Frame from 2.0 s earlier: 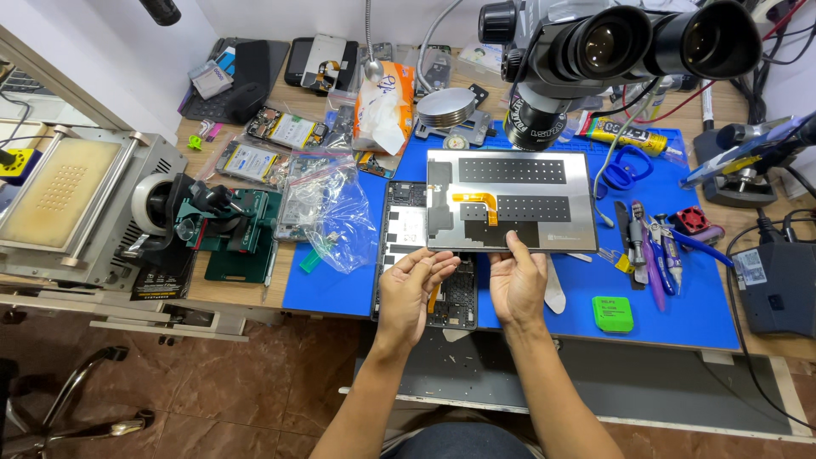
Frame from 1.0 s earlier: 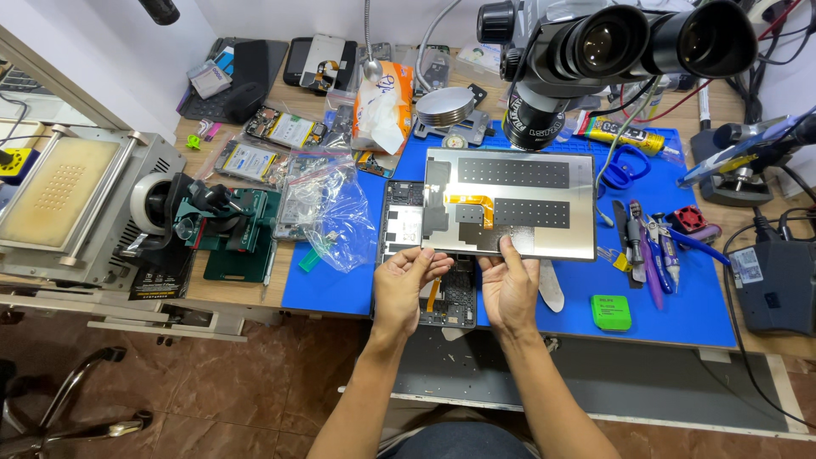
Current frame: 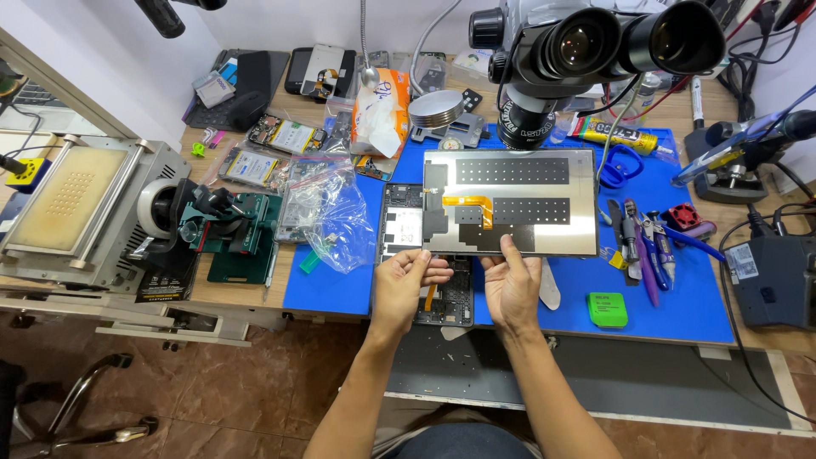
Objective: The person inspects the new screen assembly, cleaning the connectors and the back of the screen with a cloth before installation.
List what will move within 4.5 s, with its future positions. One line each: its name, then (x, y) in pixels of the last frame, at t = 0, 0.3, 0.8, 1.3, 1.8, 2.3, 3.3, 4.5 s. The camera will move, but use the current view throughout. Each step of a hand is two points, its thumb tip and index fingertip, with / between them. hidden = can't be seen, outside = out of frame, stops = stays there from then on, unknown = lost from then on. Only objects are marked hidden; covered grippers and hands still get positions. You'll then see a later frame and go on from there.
tablet screen assembly with orange flex cable: (509, 203) (508, 201) (510, 198) (510, 197) (509, 199) (508, 203) (513, 209) (480, 248)
left hand: (428, 258)/(435, 260) (422, 259)/(433, 264) (426, 257)/(437, 260) (431, 257)/(437, 260) (420, 258)/(432, 269) (407, 247)/(419, 257) (385, 222)/(399, 229) (335, 233)/(348, 233)
right hand: (505, 244)/(517, 227) (506, 238)/(519, 219) (509, 239)/(521, 219) (510, 240)/(521, 220) (510, 242)/(519, 223) (512, 248)/(518, 233) (521, 247)/(527, 229) (514, 266)/(507, 252)

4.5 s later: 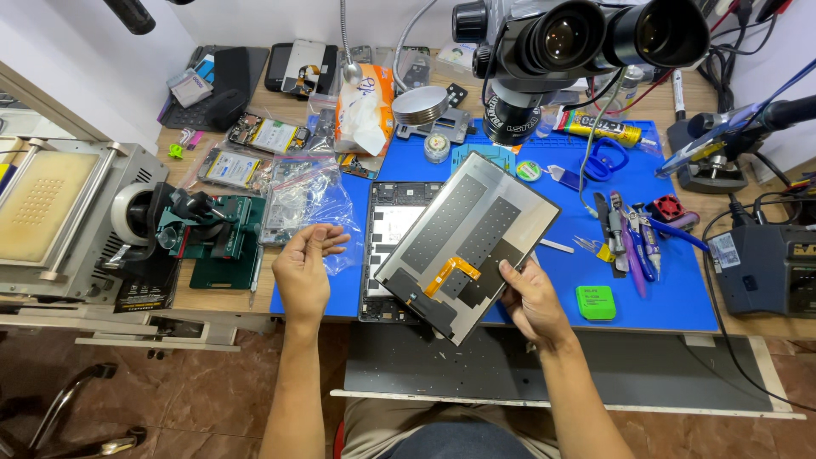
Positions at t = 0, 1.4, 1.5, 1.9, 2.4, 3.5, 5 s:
tablet screen assembly with orange flex cable: (469, 246) (568, 272) (556, 275) (528, 274) (508, 273) (435, 260) (336, 234)
left hand: (322, 236)/(335, 235) (485, 375)/(468, 373) (489, 376)/(452, 385) (453, 352)/(457, 341) (438, 313)/(444, 311) (376, 253)/(382, 238) (284, 234)/(280, 236)
right hand: (504, 264)/(497, 249) (618, 276)/(596, 267) (608, 275)/(585, 267) (578, 272)/(561, 266) (556, 264)/(541, 253) (490, 233)/(462, 238) (417, 336)/(426, 280)

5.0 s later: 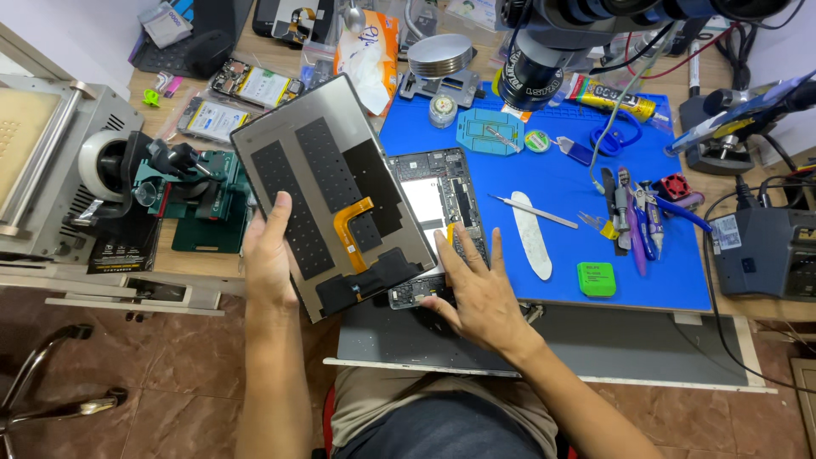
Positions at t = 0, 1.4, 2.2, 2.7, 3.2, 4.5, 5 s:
tablet screen assembly with orange flex cable: (334, 198) (343, 198) (339, 204) (339, 203) (340, 216) (377, 213) (455, 263)
left hand: (278, 195)/(273, 197) (290, 194)/(286, 188) (285, 201)/(279, 196) (291, 208)/(283, 187) (295, 218)/(281, 191) (340, 212)/(324, 196) (420, 248)/(405, 232)
right hand: (417, 307)/(429, 250) (450, 254)/(449, 258) (422, 291)/(425, 295) (466, 350)/(472, 343) (477, 351)/(483, 345) (504, 355)/(509, 357) (507, 310)/(500, 269)

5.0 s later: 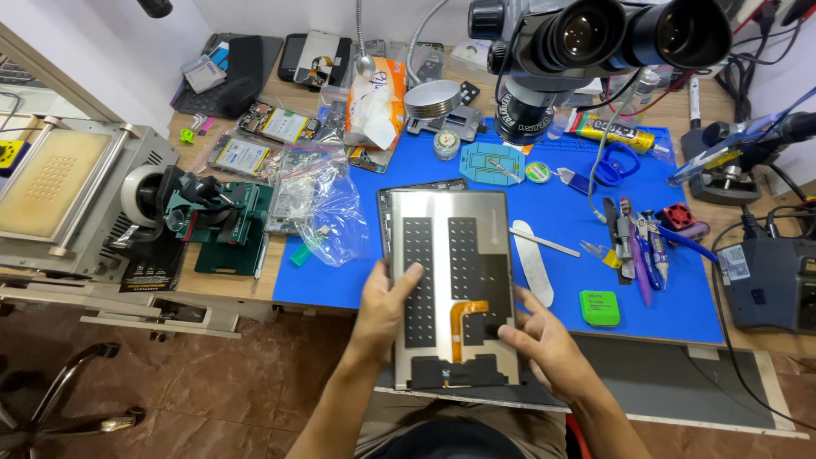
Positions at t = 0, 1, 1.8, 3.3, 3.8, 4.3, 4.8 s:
tablet screen assembly with orange flex cable: (453, 286) (521, 292) (423, 233) (596, 298) (658, 318) (612, 314) (462, 220)
open tablet chassis with battery: (386, 223) (386, 223) (386, 223) (450, 244) (394, 247) (394, 247) (392, 265)
left hand: (417, 270)/(406, 256) (418, 367)/(419, 350) (451, 387)/(457, 384) (425, 263)/(431, 251) (432, 291)/(401, 277) (426, 293)/(401, 286) (423, 308)/(399, 281)
right hand: (503, 333)/(499, 293) (563, 329)/(561, 293) (465, 245)/(463, 223) (644, 330)/(636, 291) (713, 365)/(716, 318) (652, 346)/(644, 301) (463, 226)/(460, 203)

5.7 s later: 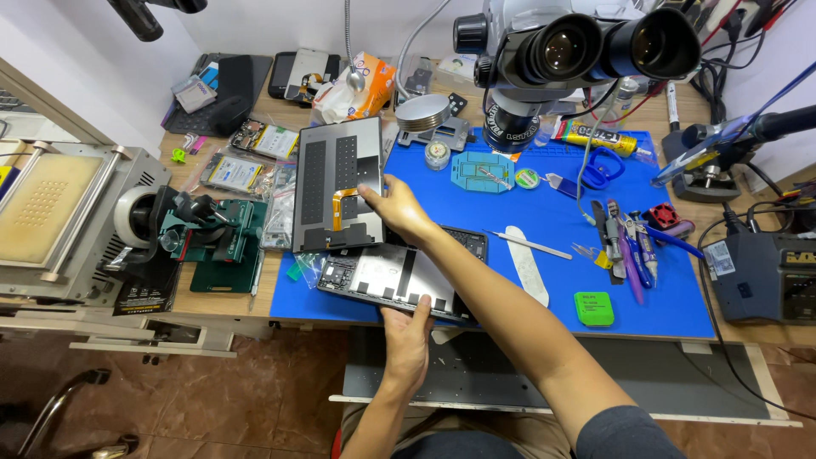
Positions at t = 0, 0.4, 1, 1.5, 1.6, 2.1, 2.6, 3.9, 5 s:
tablet screen assembly with orange flex cable: (339, 185) (368, 197) stops
open tablet chassis with battery: (402, 270) (400, 271) (424, 267) (451, 278) (451, 279) (456, 273) (456, 273) (459, 276) (451, 270)
silver craft knife: (532, 245) (532, 245) (545, 233) (556, 238) stops
left hand: (428, 304)/(404, 286) (424, 302)/(402, 283) (444, 311)/(446, 332) (476, 325)/(493, 344) (473, 328)/(490, 347) (550, 399)/(573, 341) (534, 435)/(564, 367) (389, 318)/(374, 295) (340, 193)/(345, 198)
right hand: (360, 190)/(386, 180) (399, 192)/(397, 200) (568, 261)/(568, 250) (555, 264)/(576, 292) (550, 272)/(573, 305) (525, 339)/(483, 304) (523, 333)/(517, 272) (542, 295)/(533, 298) (538, 296)/(539, 294)

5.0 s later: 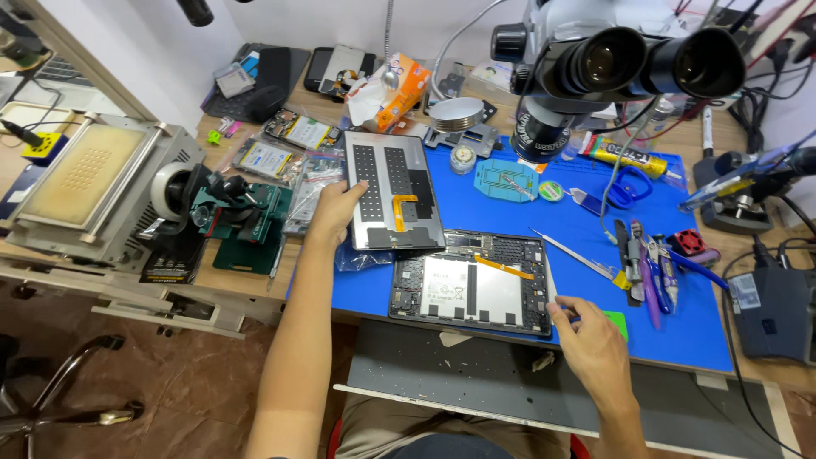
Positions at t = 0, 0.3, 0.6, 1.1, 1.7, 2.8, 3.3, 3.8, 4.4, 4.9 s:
tablet screen assembly with orange flex cable: (393, 191) (381, 205) (350, 207) (356, 205) (340, 189) (361, 192) stops
white tissue: hidden hidden hidden (356, 81) (398, 194) (480, 314) (488, 305) (507, 286) (496, 280) (496, 279)
left hand: (368, 190)/(372, 196) (349, 207)/(357, 200) (328, 225)/(331, 223) (342, 224)/(343, 226) (349, 225)/(336, 222) (471, 277)/(470, 276) (489, 285)/(498, 281) (471, 302)/(500, 294) (484, 286)/(492, 254) (486, 270)/(490, 252)
right hand: (555, 314)/(556, 312) (558, 295)/(562, 328) (432, 203)/(427, 200) (376, 111)/(356, 75) (437, 205)/(441, 190) (509, 293)/(504, 280) (534, 278)/(522, 269) (615, 272)/(539, 258) (507, 273)/(506, 262) (499, 271)/(503, 260)

